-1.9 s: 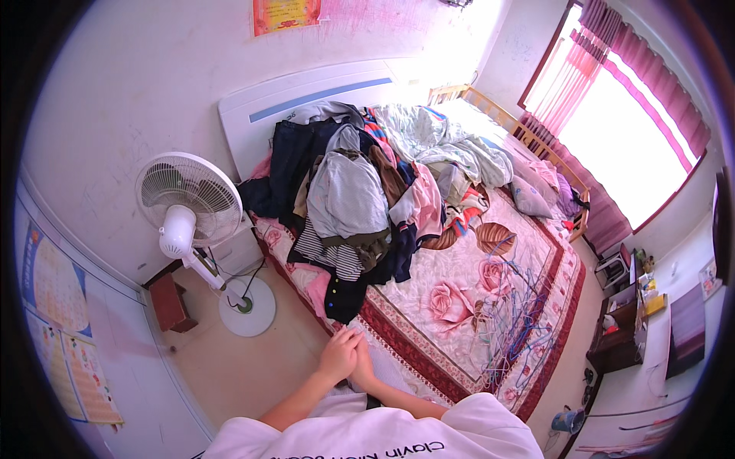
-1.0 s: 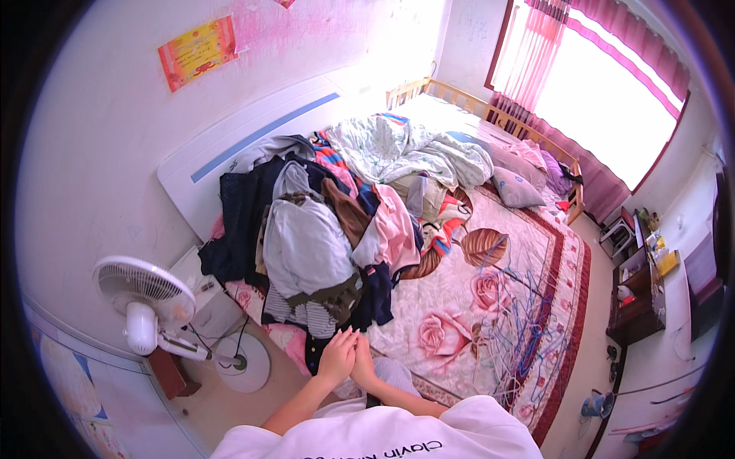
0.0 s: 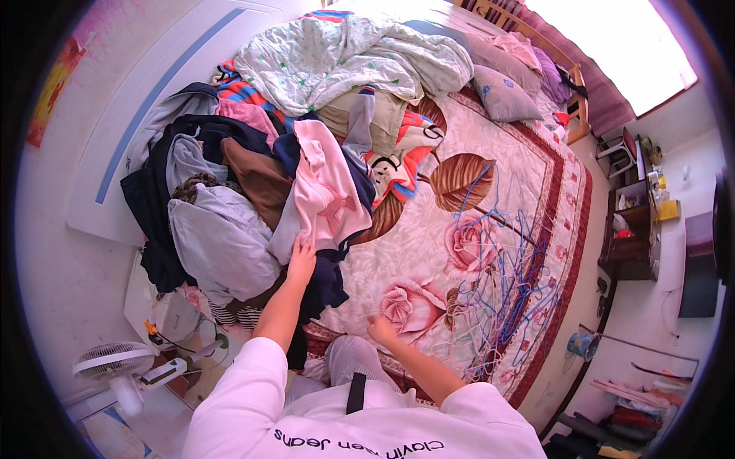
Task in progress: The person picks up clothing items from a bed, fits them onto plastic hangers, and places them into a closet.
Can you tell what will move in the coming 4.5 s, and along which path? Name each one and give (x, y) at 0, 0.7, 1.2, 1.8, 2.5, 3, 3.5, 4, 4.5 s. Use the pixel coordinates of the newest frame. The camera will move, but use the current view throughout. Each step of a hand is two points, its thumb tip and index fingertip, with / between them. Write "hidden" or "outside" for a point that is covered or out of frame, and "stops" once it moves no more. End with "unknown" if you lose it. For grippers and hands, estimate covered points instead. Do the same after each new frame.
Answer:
pink and navy sweatshirt: (325, 195) (337, 232) (337, 280) (320, 331) (351, 375) (356, 386) (363, 419) (370, 411) (368, 412)
left hand: (312, 264)/(313, 254) (361, 316)/(355, 309) (346, 373)/(344, 364) (302, 400)/(305, 387) (286, 389)/(285, 386) (356, 406)/(353, 405) (364, 439)/(373, 435) (367, 434)/(366, 427) (365, 423)/(373, 422)
right hand: (370, 326)/(369, 319) (389, 302)/(382, 308) (374, 313)/(360, 312) (357, 370)/(355, 364) (362, 420)/(372, 418) (350, 444)/(352, 439) (382, 457)/(389, 453) (378, 451)/(385, 444) (387, 452)/(388, 447)

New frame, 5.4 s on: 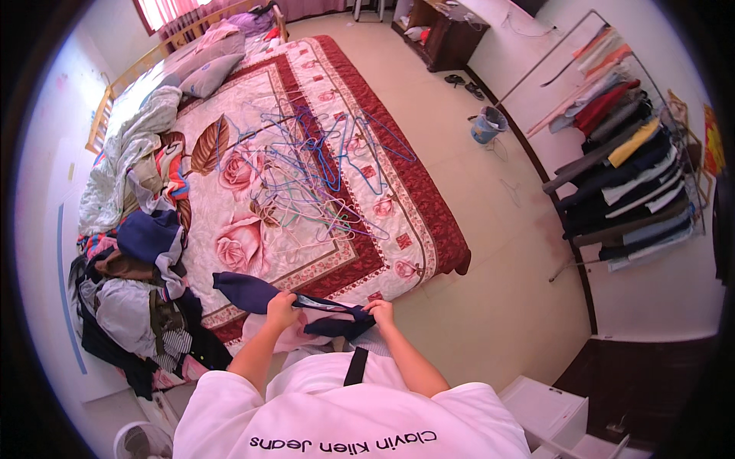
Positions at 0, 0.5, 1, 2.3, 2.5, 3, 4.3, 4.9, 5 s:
pink and navy sweatshirt: (299, 318) (305, 303) (310, 307) (300, 312) (295, 313) (279, 326) (271, 361) (254, 358) (250, 357)
purple plastic hanger: hidden (347, 216) (347, 216) (346, 259) (337, 274) (316, 329) (287, 368) (260, 377) (255, 383)
left hand: (300, 311)/(295, 304) (317, 310)/(315, 315) (334, 316)/(333, 323) (288, 313)/(284, 303) (276, 312)/(272, 303) (264, 319)/(260, 308) (268, 359)/(268, 353) (233, 370)/(228, 361) (227, 372)/(223, 366)
right hand: (370, 312)/(364, 308) (398, 281)/(399, 279) (367, 253)/(378, 229) (403, 306)/(387, 299) (407, 319)/(389, 314) (395, 332)/(385, 331) (342, 354)/(333, 354) (282, 323)/(280, 299) (267, 326)/(264, 312)

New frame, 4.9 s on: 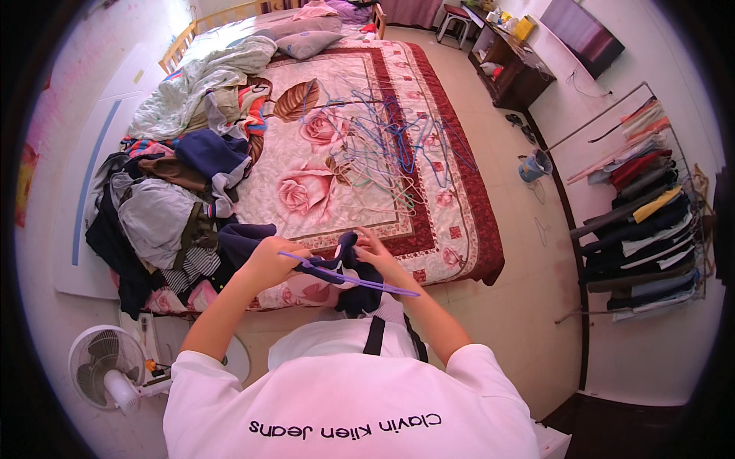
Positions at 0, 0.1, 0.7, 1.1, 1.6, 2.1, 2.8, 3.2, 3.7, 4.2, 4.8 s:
pink and navy sweatshirt: (322, 273) (318, 270) (306, 270) (313, 266) (321, 264) (338, 238) (346, 254) (347, 259) (355, 247) (373, 249) (344, 241)
purple plastic hanger: (345, 277) (341, 279) (286, 229) (278, 237) (312, 242) (292, 232) (321, 226) (334, 223) (382, 222) (352, 216) (334, 223)
left hand: (302, 274)/(304, 260) (298, 271)/(300, 261) (268, 247)/(261, 237) (263, 253)/(259, 241) (310, 257)/(304, 249) (294, 243)/(280, 250) (315, 237)/(306, 236) (336, 243)/(322, 244) (299, 239)/(291, 229) (304, 251)/(308, 238) (285, 255)/(285, 246)
right hand: (358, 250)/(358, 231) (341, 249)/(338, 239) (378, 245)/(382, 237) (385, 231)/(389, 221) (332, 256)/(330, 239) (417, 194)/(431, 174) (399, 216)/(395, 209) (365, 237)/(363, 230) (440, 202)/(440, 205) (506, 182)/(499, 181) (427, 215)/(432, 203)

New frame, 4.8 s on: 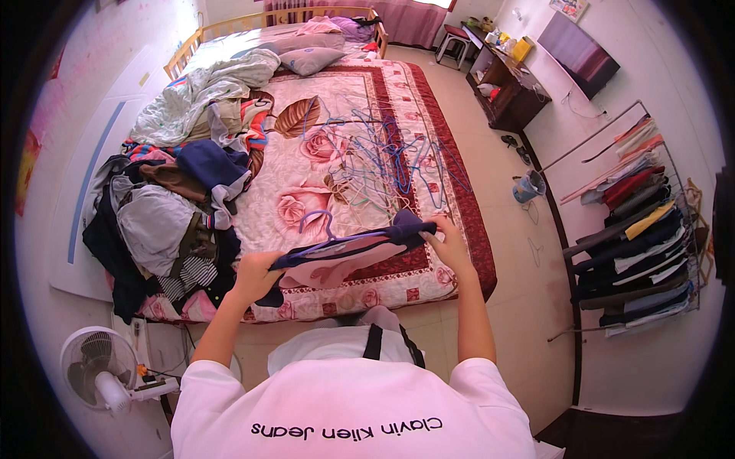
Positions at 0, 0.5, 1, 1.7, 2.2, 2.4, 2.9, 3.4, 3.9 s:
pink and navy sweatshirt: (342, 259) (359, 281) (420, 307) (475, 391) (492, 403) (503, 413) outside outside outside
purple plastic hanger: (333, 241) (371, 251) (460, 292) (520, 387) (530, 418) (536, 431) outside outside outside
left hand: (285, 270)/(285, 262) (312, 259)/(306, 248) (408, 283)/(415, 261) (517, 363)/(525, 360) (497, 443)/(524, 413) (483, 458)/(509, 437) outside outside outside
right hand: (422, 236)/(427, 225) (415, 264)/(430, 266) (483, 320)/(486, 323) (494, 437)/(488, 437) outside outside outside outside outside

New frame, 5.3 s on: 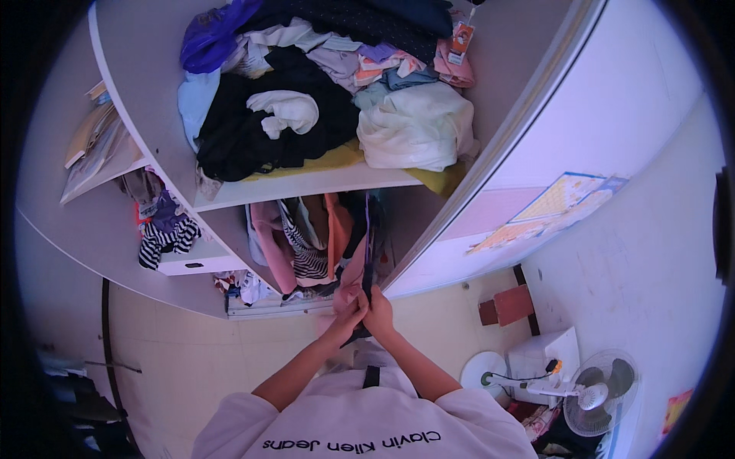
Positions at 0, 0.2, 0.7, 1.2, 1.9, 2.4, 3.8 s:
pink and navy sweatshirt: (359, 264) (362, 240) (365, 217) (362, 224) (358, 233) stops
left hand: (364, 306)/(364, 295) (371, 285)/(361, 268) (376, 240)/(348, 216) (365, 219)/(350, 205) (367, 247)/(349, 229) (337, 280)/(338, 275) (382, 391)/(384, 384)
right hand: (359, 293)/(368, 295) (357, 266)/(366, 270) (347, 219)/(354, 218) (339, 207)/(344, 200) (348, 230)/(357, 221) (338, 289)/(337, 276) (403, 417)/(407, 417)

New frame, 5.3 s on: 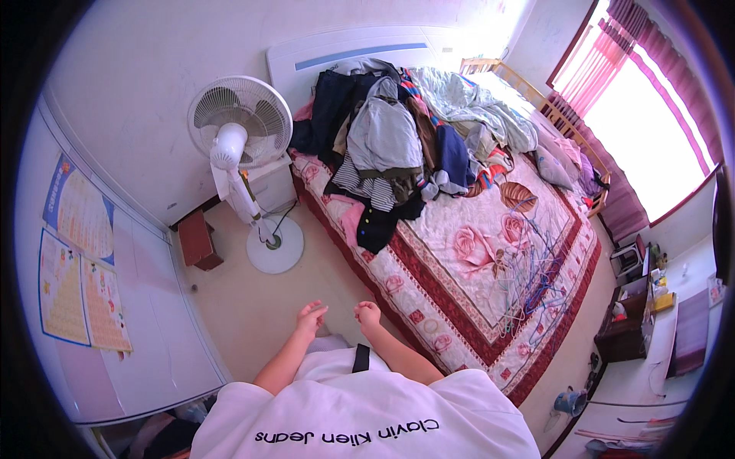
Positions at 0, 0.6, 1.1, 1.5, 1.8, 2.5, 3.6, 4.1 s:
olive jacket with light grey lining: (385, 143) (385, 143) (385, 143) (385, 143) (385, 143) (385, 143) (398, 144) (395, 164)
left hand: (326, 309)/(320, 303) (309, 266)/(305, 262) (325, 237)/(320, 234) (346, 226)/(341, 223) (358, 219)/(356, 218) (349, 190)/(351, 189) (369, 159)/(371, 155) (357, 204)/(367, 205)
right hand: (356, 308)/(359, 304) (336, 267)/(343, 268) (356, 238)/(362, 236) (372, 221)/(380, 222) (381, 213)/(389, 218) (381, 205)/(388, 205) (363, 201)/(363, 201) (371, 183)/(391, 197)

